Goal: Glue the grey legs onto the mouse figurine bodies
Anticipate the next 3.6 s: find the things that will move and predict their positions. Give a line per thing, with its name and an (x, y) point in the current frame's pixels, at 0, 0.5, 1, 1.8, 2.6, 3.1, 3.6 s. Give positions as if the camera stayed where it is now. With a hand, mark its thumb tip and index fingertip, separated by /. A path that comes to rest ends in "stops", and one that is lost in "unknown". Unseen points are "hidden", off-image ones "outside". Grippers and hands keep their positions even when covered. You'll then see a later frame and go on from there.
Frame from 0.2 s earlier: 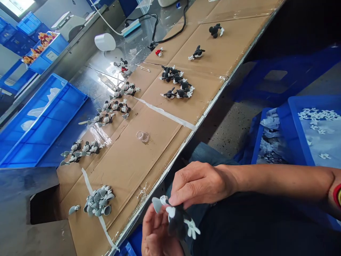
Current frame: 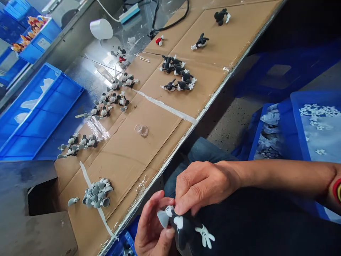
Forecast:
black and white mouse figurine body: (185, 229) (189, 234) (195, 236) (200, 236) (198, 229) (200, 232) (196, 222)
grey cone piece with white glove: (165, 216) (174, 219) (176, 223) (180, 228) (180, 222) (182, 227) hidden
left hand: (168, 223)/(148, 201) (175, 226)/(172, 217) (179, 228)/(174, 219) (181, 231)/(178, 223) (183, 225)/(177, 216) (182, 230)/(179, 224) unknown
right hand: (189, 218)/(178, 212) (191, 218)/(179, 216) (196, 224)/(187, 220) (198, 221)/(190, 222) (196, 215)/(190, 215) (201, 217)/(194, 221) (197, 213)/(186, 209)

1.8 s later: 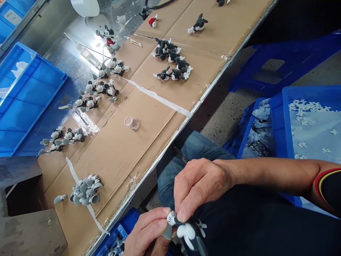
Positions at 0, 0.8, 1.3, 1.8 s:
black and white mouse figurine body: (189, 233) (188, 226) (189, 229) (186, 219)
left hand: (170, 227)/(168, 220) (173, 221)/(167, 213) (172, 225)/(169, 219) unknown
right hand: (188, 218)/(180, 219) (187, 212)/(180, 212) (192, 214)/(184, 218) (187, 210)/(177, 206)

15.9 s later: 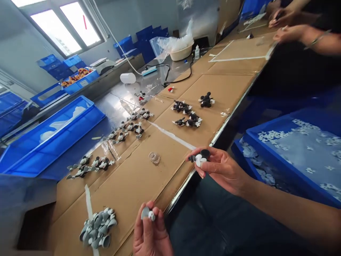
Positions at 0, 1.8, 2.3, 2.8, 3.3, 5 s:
black and white mouse figurine body: (200, 159) (165, 144) (158, 152) (155, 154) (154, 156) (168, 170)
right hand: (200, 164)/(193, 154) (164, 150)/(161, 141) (159, 150)/(151, 152) (159, 150)/(149, 154) (156, 153)/(148, 156) (166, 177)/(165, 165)

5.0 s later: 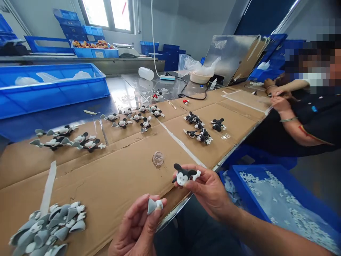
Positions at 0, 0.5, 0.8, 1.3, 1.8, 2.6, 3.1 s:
black and white mouse figurine body: (183, 176) (175, 185) (173, 188) (173, 189) (171, 190) (176, 200) (179, 202)
grey cone piece with white glove: (155, 206) (151, 203) (153, 203) (154, 203) (153, 204) (161, 207) (163, 214)
left hand: (164, 205)/(146, 197) (159, 200)/(142, 198) (160, 198)/(144, 198) (159, 200)/(145, 198) (158, 202)/(146, 199) (167, 205)/(155, 203) (170, 213)/(159, 209)
right hand: (182, 184)/(179, 170) (176, 197)/(168, 181) (174, 200)/(168, 180) (175, 199)/(166, 183) (175, 201)/(165, 184) (177, 203)/(173, 194) (181, 207)/(176, 196)

